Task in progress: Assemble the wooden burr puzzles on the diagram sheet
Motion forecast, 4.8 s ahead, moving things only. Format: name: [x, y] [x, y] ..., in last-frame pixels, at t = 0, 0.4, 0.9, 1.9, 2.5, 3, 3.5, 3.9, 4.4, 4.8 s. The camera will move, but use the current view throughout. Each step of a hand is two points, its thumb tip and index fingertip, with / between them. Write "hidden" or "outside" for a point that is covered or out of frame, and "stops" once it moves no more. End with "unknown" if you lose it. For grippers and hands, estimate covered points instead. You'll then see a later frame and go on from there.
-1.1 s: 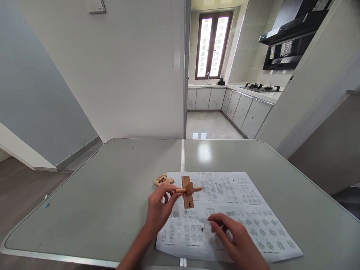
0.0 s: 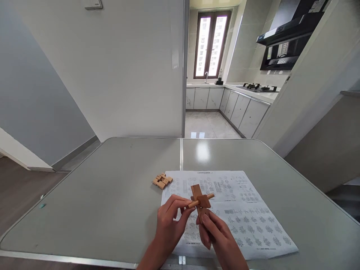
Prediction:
flat brown wooden piece with C-shaped notch: [200, 201] [202, 200] [202, 197] [202, 184] [202, 181] [204, 183] [204, 183] [202, 183] [204, 182] [189, 177]
flat brown wooden piece with T-shaped slot: [199, 202] [202, 202] [203, 202] [208, 189] [203, 173] [194, 164] [193, 179] stops
flat brown wooden piece with oval slot: [204, 201] [206, 200] [207, 197] [213, 183] [210, 175] [212, 176] [211, 176] [209, 177] [212, 176] [233, 156]
left hand: [191, 206]/[191, 209] [193, 205]/[193, 209] [193, 203]/[193, 205] [201, 186]/[199, 187] [212, 186]/[197, 163] [200, 173]/[189, 159] [199, 190]/[191, 172] [205, 186]/[203, 190] [201, 187]/[199, 193] [185, 184]/[183, 191]
right hand: [204, 213]/[197, 225] [206, 213]/[200, 226] [207, 213]/[201, 226] [218, 179]/[212, 183] [214, 179]/[211, 178] [217, 179]/[215, 179] [217, 179]/[216, 179] [216, 180]/[213, 178] [220, 180]/[215, 175] [227, 168]/[223, 166]

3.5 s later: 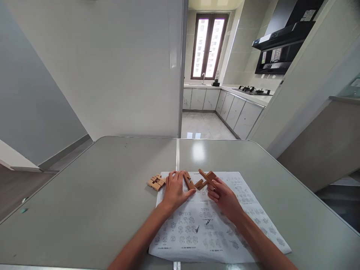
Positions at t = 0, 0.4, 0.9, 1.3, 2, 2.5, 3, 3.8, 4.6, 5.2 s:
flat brown wooden piece with C-shaped notch: [200, 184] [198, 185] [201, 184] [186, 178] [181, 179] [183, 184] [180, 180] [225, 177] [228, 181] [228, 181]
flat brown wooden piece with T-shaped slot: [189, 181] [235, 181] stops
flat brown wooden piece with oval slot: [208, 178] [206, 179] [209, 178] [228, 159] [195, 176] [194, 180] hidden hidden [241, 181] [241, 181]
light notched wooden bar: [161, 179] [161, 179] [161, 179] [161, 179] [161, 179] hidden hidden hidden [164, 182] [192, 188]
light notched wooden bar: [154, 185] [154, 185] [154, 185] [154, 185] [154, 185] hidden hidden hidden [158, 187] [184, 191]
light notched wooden bar: [157, 182] [157, 182] [157, 182] [157, 182] [157, 182] hidden hidden hidden [161, 184] [188, 189]
left hand: [195, 192]/[187, 173] [201, 188]/[199, 192] [197, 189]/[195, 196] [181, 187]/[179, 194] [183, 184]/[179, 193] [172, 188]/[169, 188] [169, 193]/[168, 178] [168, 193]/[169, 179] [168, 186]/[161, 172] [194, 198]/[191, 177]
right hand: [213, 181]/[213, 181] [212, 182]/[209, 180] [217, 182]/[212, 177] [224, 170]/[220, 167] [201, 178]/[199, 180] [197, 180]/[196, 181] [183, 192]/[179, 180] [229, 189]/[225, 175] [191, 189]/[187, 177] [198, 180]/[194, 178]

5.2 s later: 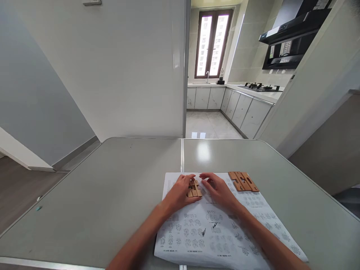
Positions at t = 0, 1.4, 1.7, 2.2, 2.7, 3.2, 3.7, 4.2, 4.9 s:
light notched wooden bar: [198, 189] [205, 175] [204, 175] [202, 183] [194, 182] [195, 181] [195, 180] [202, 177] [199, 179]
light notched wooden bar: [190, 191] [188, 181] [191, 182] [191, 181] [194, 180] [195, 179] [197, 178] [184, 179] hidden
left hand: [200, 199]/[197, 177] [188, 183]/[195, 179] [189, 181]/[195, 190] [193, 184]/[197, 188] [195, 185]/[196, 189] [196, 185]/[196, 189] [196, 185]/[197, 187] [184, 183]/[183, 182] [198, 201]/[196, 182]
right hand: [204, 180]/[200, 178] [211, 176]/[204, 176] [212, 174]/[204, 181] [204, 183]/[199, 187] [201, 185]/[200, 190] [200, 186]/[201, 191] [203, 185]/[201, 190] [208, 181]/[206, 186] [205, 181]/[202, 186]

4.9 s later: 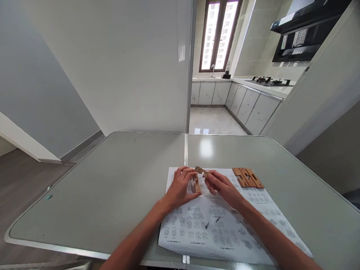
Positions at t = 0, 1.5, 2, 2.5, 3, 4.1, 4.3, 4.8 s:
light notched wooden bar: [202, 173] [205, 177] [194, 174] [182, 164] [190, 171] [197, 178] [197, 177] [200, 181]
light notched wooden bar: hidden hidden hidden [187, 175] [204, 166] [210, 170] [208, 170] [204, 174]
light notched wooden bar: [197, 184] [197, 179] [187, 177] [175, 169] [182, 172] [192, 177] [191, 177] [194, 179]
left hand: [201, 195]/[199, 176] [200, 178]/[200, 181] [190, 170]/[192, 176] [177, 162]/[180, 167] [185, 167]/[187, 169] [192, 173]/[194, 174] [192, 173]/[193, 173] [195, 177]/[197, 176]
right hand: [209, 175]/[205, 181] [207, 178]/[207, 183] [205, 181]/[206, 185] [194, 177]/[190, 172] [207, 167]/[206, 170] [212, 167]/[206, 164] [211, 170]/[205, 166] [206, 175]/[198, 175]

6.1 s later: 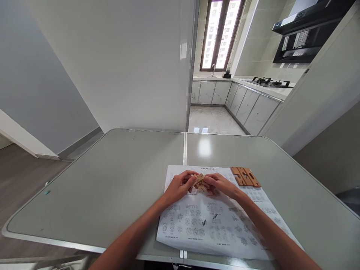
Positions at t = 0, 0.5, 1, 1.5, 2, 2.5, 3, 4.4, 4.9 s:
light notched wooden bar: [201, 187] [203, 190] [203, 185] [202, 185] [201, 186] [202, 166] [227, 163] [230, 162] [230, 162]
light notched wooden bar: [200, 180] [201, 182] [197, 178] [194, 177] [195, 181] [202, 166] [227, 163] [230, 162] [230, 162]
light notched wooden bar: [197, 181] [197, 183] [200, 178] [200, 178] [200, 180] [204, 166] [228, 162] stops
left hand: [197, 177]/[200, 177] [200, 179]/[201, 180] [208, 196]/[201, 173] [206, 194]/[202, 173] [203, 193]/[201, 173] [197, 183]/[192, 164] [195, 181]/[194, 170] [188, 179]/[188, 170] [188, 179]/[189, 170]
right hand: [202, 177]/[207, 189] [200, 181]/[205, 193] [202, 172]/[197, 187] [205, 172]/[200, 182] [203, 174]/[206, 184] [208, 165]/[205, 176] [223, 161]/[221, 166] [207, 176]/[207, 181] [210, 176]/[210, 181]

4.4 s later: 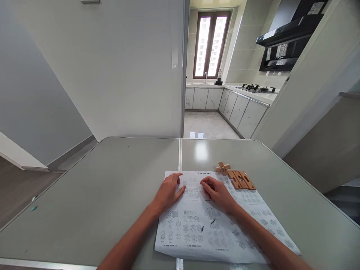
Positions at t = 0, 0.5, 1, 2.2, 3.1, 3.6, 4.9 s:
light notched wooden bar: [223, 168] [223, 168] [223, 168] [227, 166] [198, 183] [200, 184] [197, 191]
light notched wooden bar: [223, 168] [223, 168] [223, 168] [227, 166] [197, 182] [199, 183] [199, 185]
light notched wooden bar: [223, 168] [223, 168] [223, 168] [227, 166] [198, 182] [200, 184] [198, 185]
left hand: [184, 186]/[184, 177] [184, 187]/[185, 177] [183, 186]/[182, 174] [185, 182]/[183, 171] [201, 193]/[197, 175] [203, 195]/[198, 173] [195, 182]/[201, 181]
right hand: [202, 182]/[203, 188] [205, 182]/[205, 187] [206, 182]/[205, 186] [220, 168]/[221, 163] [206, 188]/[202, 184] [205, 189]/[203, 184] [202, 188]/[199, 183]

